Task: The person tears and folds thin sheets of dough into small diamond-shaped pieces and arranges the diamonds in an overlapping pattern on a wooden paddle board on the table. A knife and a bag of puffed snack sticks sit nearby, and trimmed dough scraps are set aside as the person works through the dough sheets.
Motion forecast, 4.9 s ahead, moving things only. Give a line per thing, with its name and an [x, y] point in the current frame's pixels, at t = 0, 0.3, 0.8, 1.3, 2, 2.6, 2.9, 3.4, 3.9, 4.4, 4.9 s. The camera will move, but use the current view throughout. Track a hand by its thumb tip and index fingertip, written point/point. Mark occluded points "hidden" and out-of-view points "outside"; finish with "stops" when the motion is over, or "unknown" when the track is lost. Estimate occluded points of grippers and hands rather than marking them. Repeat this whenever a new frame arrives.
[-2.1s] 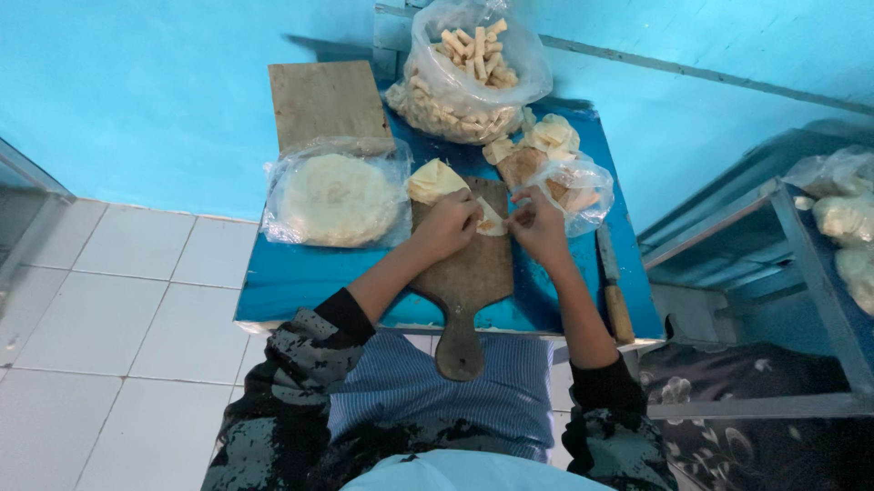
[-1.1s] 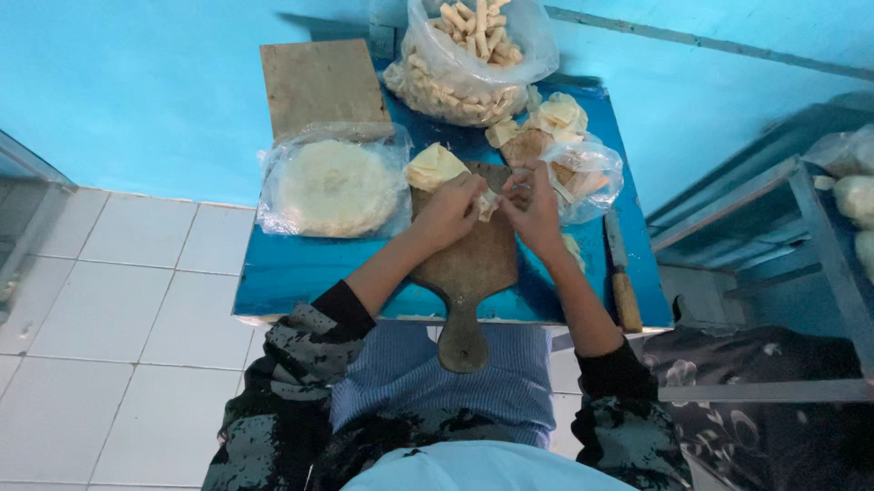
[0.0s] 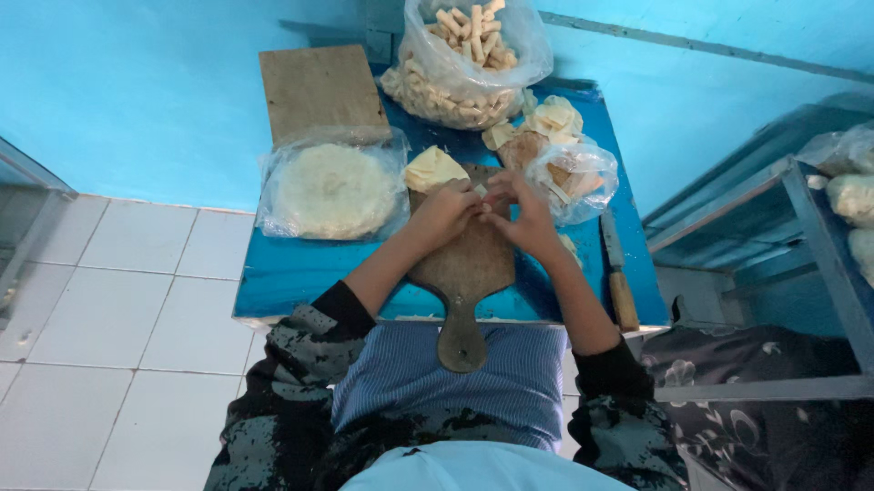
small filled dough wrapper roll: [482, 198] [481, 199] [482, 197] [480, 193] [475, 193] [479, 192] [476, 187] [482, 177] [598, 129] hidden hidden
left hand: [479, 212]/[475, 208] [475, 203]/[475, 199] [478, 199]/[476, 197] [473, 197]/[475, 191] [466, 201]/[469, 196] [469, 198]/[468, 194] [465, 165]/[473, 159] [441, 138]/[445, 128] [430, 148]/[428, 138] [427, 165]/[423, 162] [451, 154]/[454, 155]
right hand: [487, 215]/[495, 184] [491, 203]/[496, 178] [484, 215]/[490, 188] [490, 200]/[490, 170] [485, 202]/[480, 174] [490, 199]/[490, 171] [494, 201]/[483, 165] [487, 186]/[488, 145] [595, 146]/[652, 139] [467, 151]/[470, 136] [456, 177]/[480, 139]

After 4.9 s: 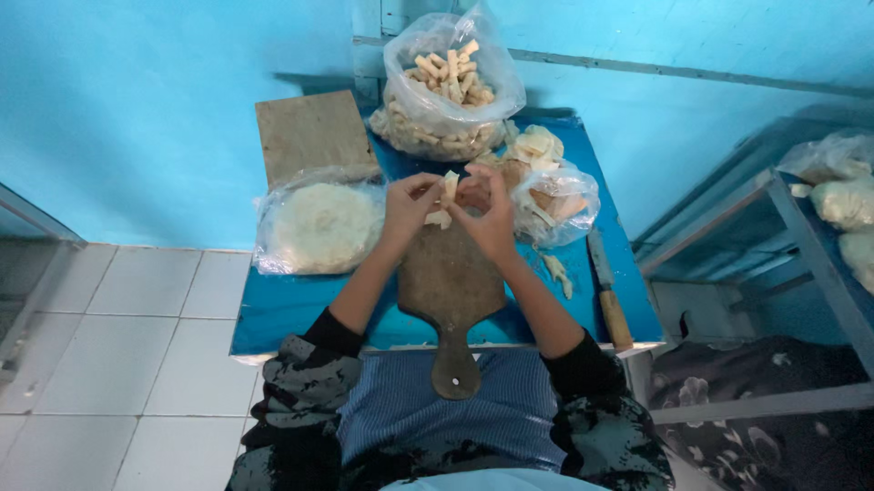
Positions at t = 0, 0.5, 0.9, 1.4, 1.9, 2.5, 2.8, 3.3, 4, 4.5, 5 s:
thin triangular dough sheet 1: hidden hidden hidden [474, 189] [483, 210] [475, 236] [476, 232] [480, 238] [480, 238] hidden hidden
thin triangular dough sheet 2: hidden hidden hidden hidden hidden hidden hidden [466, 218] [466, 210] [473, 229] [472, 237]
left hand: [441, 184]/[445, 186] [449, 187]/[449, 190] [451, 178]/[446, 182] [433, 165]/[438, 172] [437, 158]/[438, 158] [457, 237]/[453, 226] [463, 232]/[452, 223] [465, 212]/[469, 190] [458, 194]/[468, 196] [459, 225]/[462, 205] [457, 233]/[450, 209]
right hand: [447, 206]/[468, 169] [454, 199]/[478, 162] [459, 193]/[487, 162] [498, 182]/[513, 161] [495, 192]/[501, 161] [478, 233]/[480, 189] [483, 228]/[485, 188] [481, 219]/[479, 180] [485, 193]/[495, 162] [488, 230]/[492, 197] [487, 241]/[491, 204]

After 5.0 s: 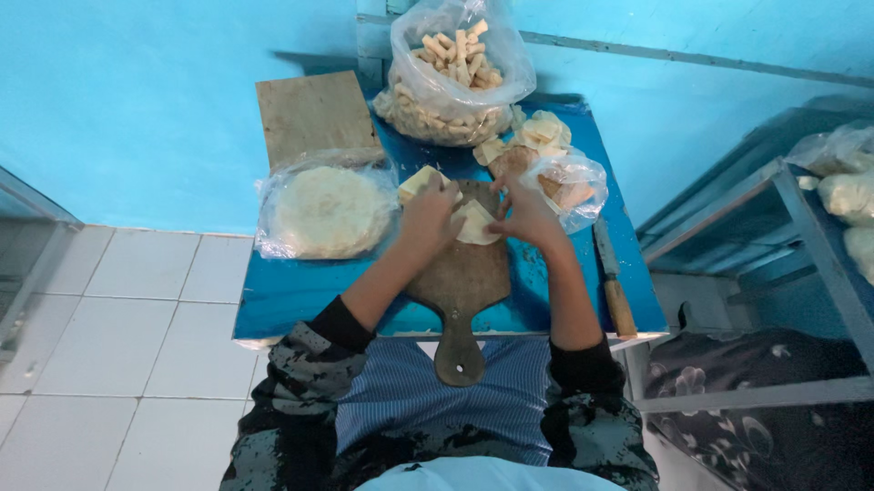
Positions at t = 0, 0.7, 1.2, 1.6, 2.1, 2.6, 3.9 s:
thin triangular dough sheet 1: hidden [458, 227] [475, 221] stops
thin triangular dough sheet 3: hidden [433, 183] [476, 177] [465, 183] [470, 179] [470, 180] [474, 225]
left hand: [459, 220]/[453, 196] [428, 170]/[427, 164] [474, 187]/[472, 174] [467, 176]/[465, 177] [472, 184]/[471, 178] [469, 182]/[468, 175] [464, 230]/[461, 208]
right hand: [490, 229]/[495, 191] [464, 215]/[454, 185] [486, 176]/[507, 141] [483, 185]/[513, 149] [480, 188]/[508, 155] [482, 187]/[507, 156] [487, 230]/[488, 201]

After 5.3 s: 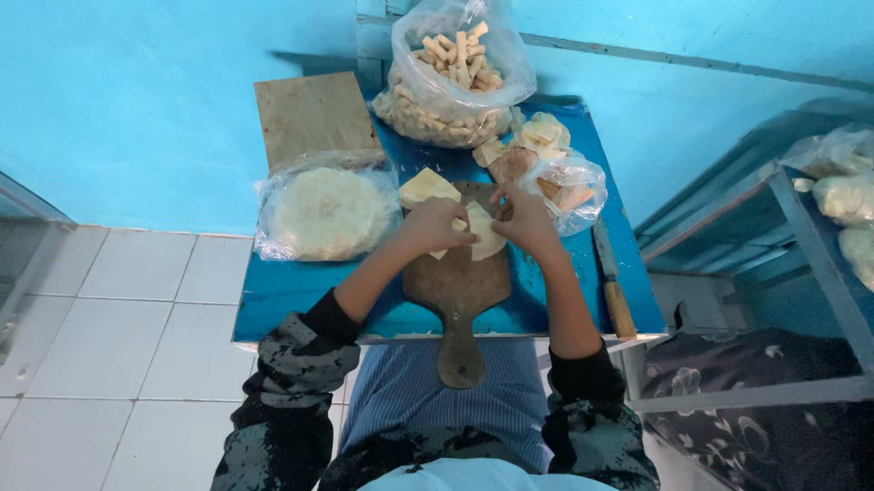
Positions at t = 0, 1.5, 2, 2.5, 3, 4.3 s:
thin triangular dough sheet 4: hidden [437, 212] [468, 190] [466, 189] [515, 184] [471, 251]
left hand: [477, 243]/[464, 231] [462, 190]/[448, 186] [471, 193]/[469, 192] [473, 195]/[466, 186] [424, 157]/[440, 170] [458, 262]/[450, 237]
right hand: [493, 225]/[497, 202] [480, 219]/[486, 194] [475, 203]/[499, 171] [479, 200]/[503, 168] [525, 182]/[551, 158] [486, 261]/[481, 230]

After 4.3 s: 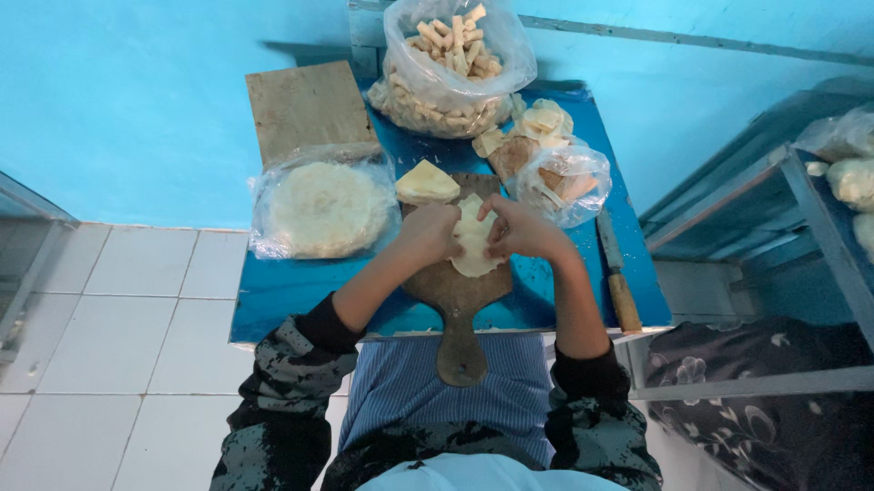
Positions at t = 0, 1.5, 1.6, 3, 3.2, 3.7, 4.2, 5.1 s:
thin triangular dough sheet 5: hidden [472, 186] [476, 187] [468, 245] [467, 246] [473, 254] stops
thin triangular dough sheet 6: hidden hidden hidden [429, 163] [430, 164] [458, 180] [479, 247] [476, 259]
left hand: [460, 254]/[452, 229] [471, 190]/[466, 189] [468, 186]/[466, 188] [423, 147]/[430, 151] [426, 149]/[434, 153] [453, 171]/[458, 175] [469, 257]/[462, 241] [452, 262]/[465, 237]
right hand: [488, 253]/[483, 221] [469, 206]/[492, 171] [479, 196]/[499, 165] [464, 234]/[461, 212] [469, 236]/[464, 210] [483, 200]/[483, 179] [490, 253]/[500, 215] [468, 299]/[495, 257]

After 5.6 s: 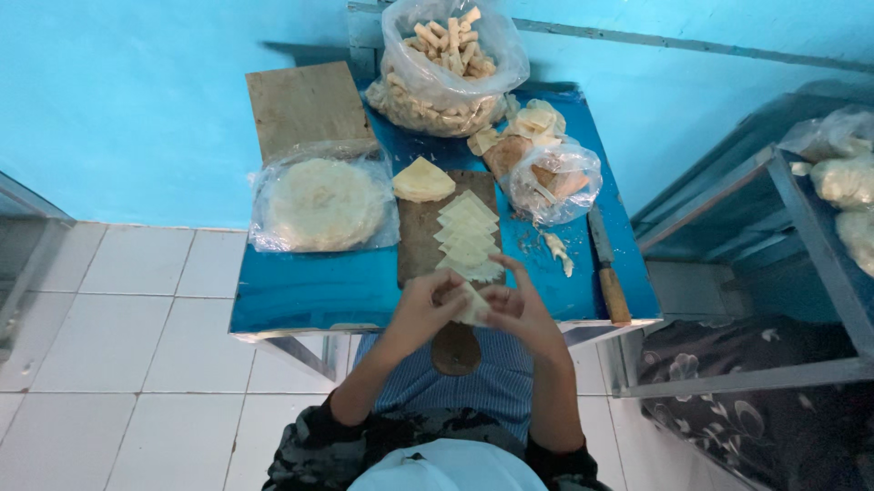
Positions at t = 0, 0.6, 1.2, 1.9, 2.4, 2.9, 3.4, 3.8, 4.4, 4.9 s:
thin triangular dough sheet 7: [470, 304] [470, 276] stops
thin triangular dough sheet 8: hidden hidden [432, 182] [416, 163] [474, 244] [468, 288] [472, 294] stops
left hand: [466, 299]/[461, 289] [459, 282]/[448, 255] [419, 188]/[419, 187] [405, 142]/[412, 139] [456, 252]/[459, 240] [438, 305]/[449, 284] [455, 319]/[450, 285] [459, 321]/[455, 291] stops
right hand: [483, 314]/[494, 256] [484, 272]/[512, 231] [458, 213]/[459, 184] [460, 196]/[474, 158] [500, 255]/[513, 221] [497, 301]/[490, 288] [572, 284]/[557, 254] [541, 293]/[516, 271] [494, 296]/[470, 273] [503, 274]/[481, 249]

